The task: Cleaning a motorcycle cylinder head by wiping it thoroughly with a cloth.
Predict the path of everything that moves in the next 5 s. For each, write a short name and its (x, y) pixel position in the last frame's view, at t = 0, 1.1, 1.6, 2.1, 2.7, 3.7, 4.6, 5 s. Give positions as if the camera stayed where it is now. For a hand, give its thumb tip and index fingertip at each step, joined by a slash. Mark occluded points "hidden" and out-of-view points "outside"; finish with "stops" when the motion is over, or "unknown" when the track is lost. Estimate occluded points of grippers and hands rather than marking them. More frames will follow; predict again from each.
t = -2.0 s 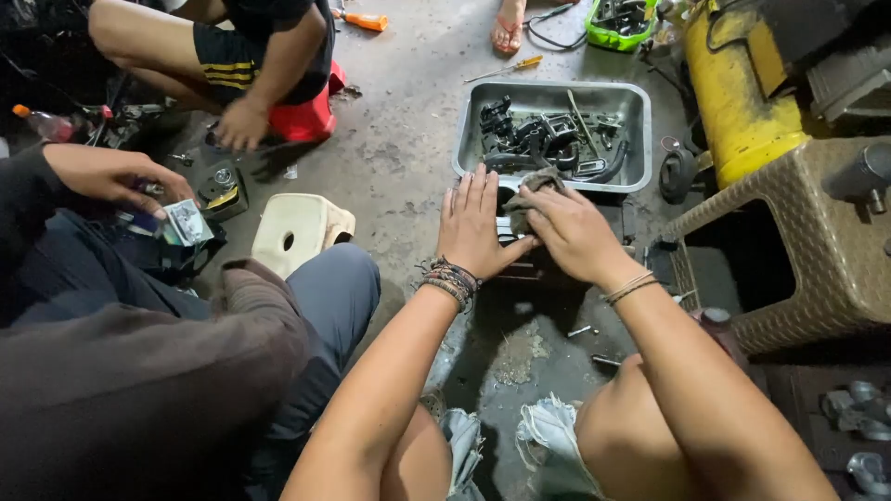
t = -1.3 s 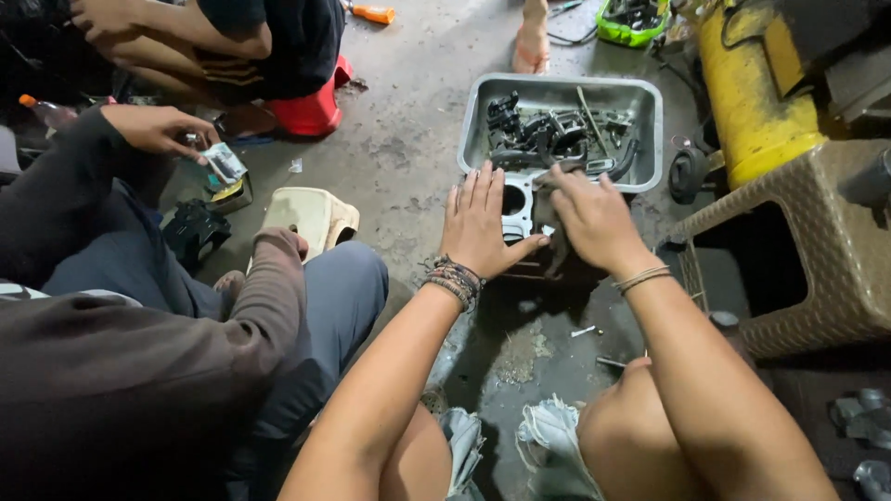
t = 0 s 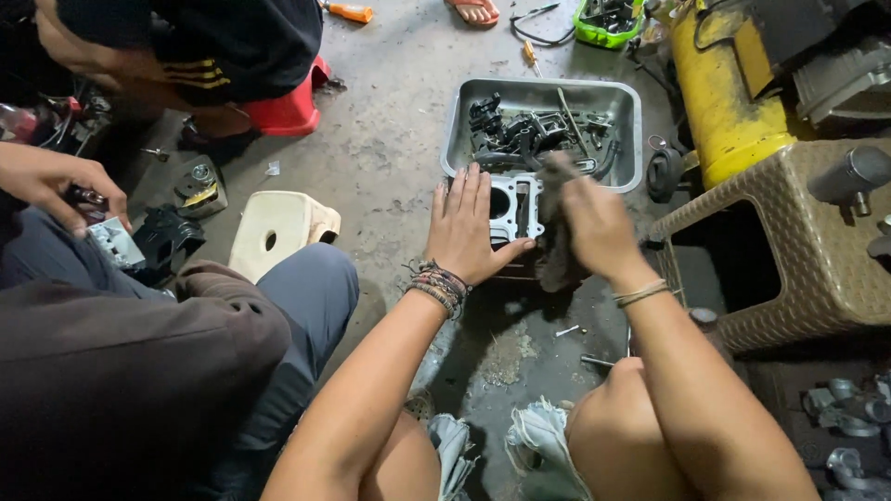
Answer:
dirty gray-brown cloth: (554, 223) (553, 218) (522, 188) (539, 213) (549, 221) (533, 202) (557, 233) (527, 179)
right hand: (569, 187)/(549, 191) (571, 195)/(562, 168) (522, 212)/(512, 178) (545, 199)/(532, 169) (556, 196)/(544, 167) (535, 202)/(526, 175) (574, 196)/(578, 162) (517, 213)/(512, 179)

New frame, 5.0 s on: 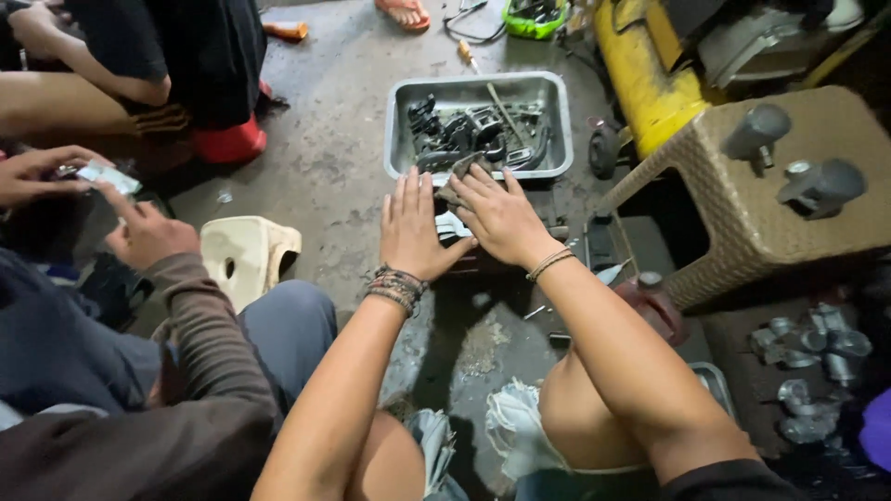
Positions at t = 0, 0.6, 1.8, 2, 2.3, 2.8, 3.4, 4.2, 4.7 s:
dirty gray-brown cloth: (465, 178) (459, 179) (460, 174) (505, 210) (467, 181) (501, 215) (520, 200) (504, 226) (495, 229)
right hand: (460, 211)/(452, 179) (442, 222)/(429, 187) (451, 207)/(437, 176) (507, 187)/(505, 169) (459, 214)/(447, 184) (516, 176)/(506, 149) (569, 149)/(538, 151) (534, 202)/(518, 169) (507, 222)/(497, 200)

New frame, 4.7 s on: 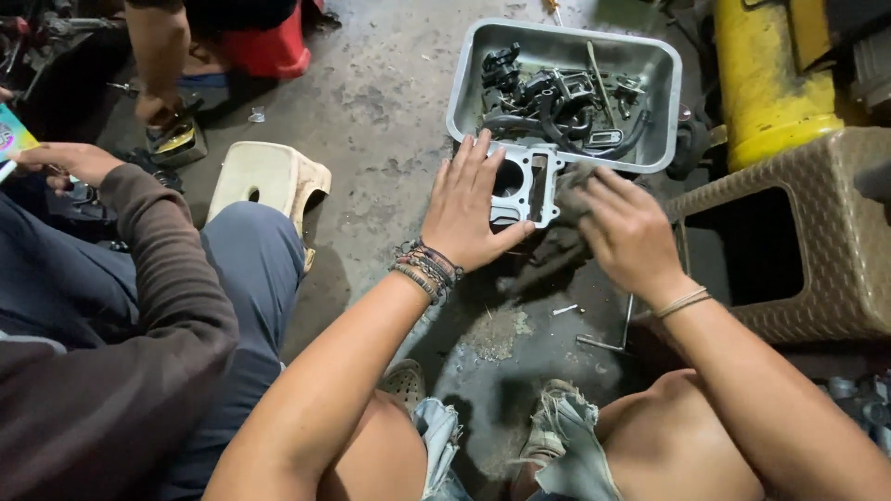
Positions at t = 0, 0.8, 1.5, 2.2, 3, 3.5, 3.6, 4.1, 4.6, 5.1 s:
dirty gray-brown cloth: (565, 223) (589, 210) (539, 173) (561, 155) (533, 161) (522, 159) (518, 164) (547, 159) (556, 167) (566, 192)
right hand: (582, 217)/(576, 189) (640, 180)/(618, 194) (533, 200)/(541, 206) (556, 165)/(549, 169) (540, 176)/(542, 154) (518, 193)/(515, 168) (521, 193)/(518, 167) (545, 177)/(533, 160) (561, 171)/(557, 152) (588, 170)/(575, 154)

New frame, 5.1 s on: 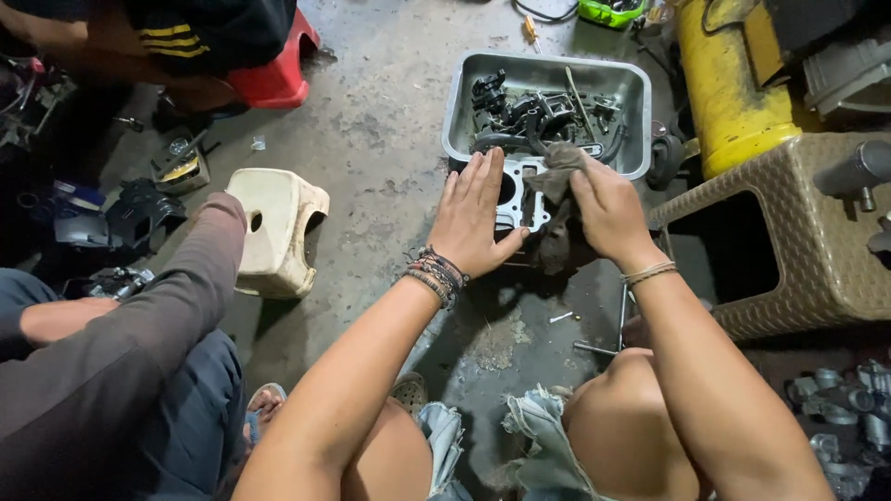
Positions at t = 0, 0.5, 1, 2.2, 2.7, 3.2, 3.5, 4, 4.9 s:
dirty gray-brown cloth: (555, 198) (545, 182) (529, 175) (545, 179) (566, 203) (565, 204) (533, 188) (540, 200) (591, 232)
left hand: (523, 230)/(499, 149) (524, 232)/(498, 150) (523, 232)/(498, 152) (522, 230)/(510, 165) (523, 229)/(512, 164) (521, 229)/(512, 164) (520, 232)/(512, 166) (517, 229)/(512, 164) (521, 222)/(507, 156)
right hand: (575, 176)/(562, 163) (550, 183)/(547, 163) (537, 186)/(534, 167) (538, 214)/(547, 198) (583, 197)/(585, 224) (587, 173)/(576, 171) (541, 211)/(536, 188) (545, 217)/(542, 199) (655, 188)/(632, 199)

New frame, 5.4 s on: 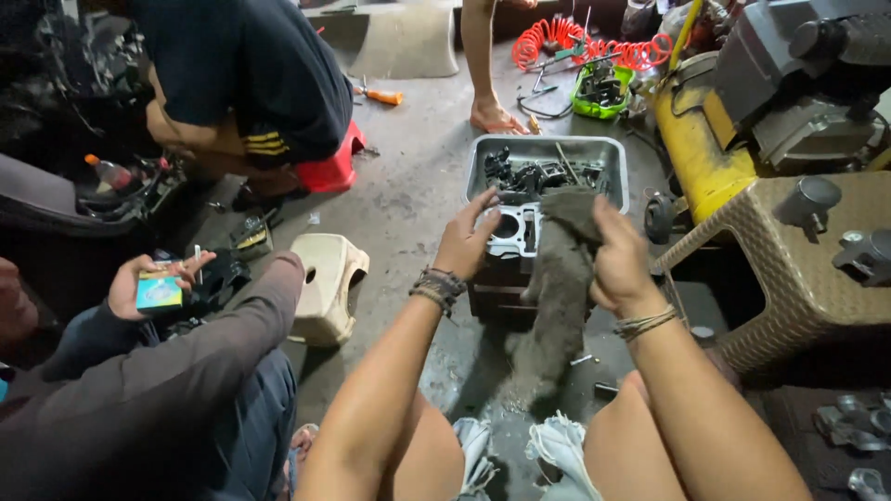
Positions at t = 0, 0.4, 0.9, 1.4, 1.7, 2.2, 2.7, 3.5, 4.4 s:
dirty gray-brown cloth: (560, 285) (502, 327) (465, 214) (462, 215) (466, 205) (470, 196) (473, 194) (467, 227) (464, 206)
left hand: (498, 213)/(496, 188) (482, 274)/(490, 273) (477, 230)/(474, 222) (502, 256)/(474, 236) (505, 246)/(479, 218) (509, 238)/(480, 212) (515, 248)/(478, 213) (506, 293)/(474, 241) (513, 259)/(474, 213)
right hand: (604, 197)/(579, 194) (529, 249)/(528, 247) (503, 235)/(504, 204) (501, 239)/(503, 205) stops

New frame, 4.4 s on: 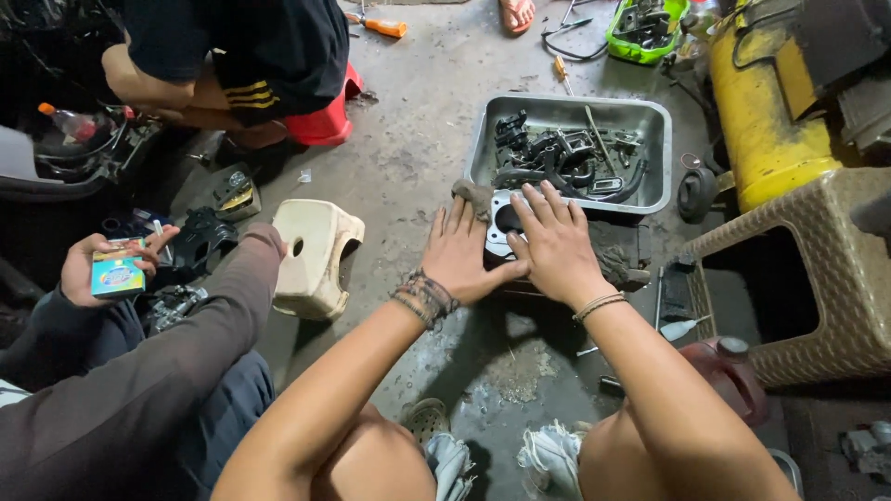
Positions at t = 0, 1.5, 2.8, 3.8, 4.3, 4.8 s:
right hand: (511, 239)/(515, 196) (511, 242)/(517, 198) (512, 237)/(520, 194) (511, 238)/(526, 193) (518, 235)/(537, 191) (536, 221)/(550, 186)

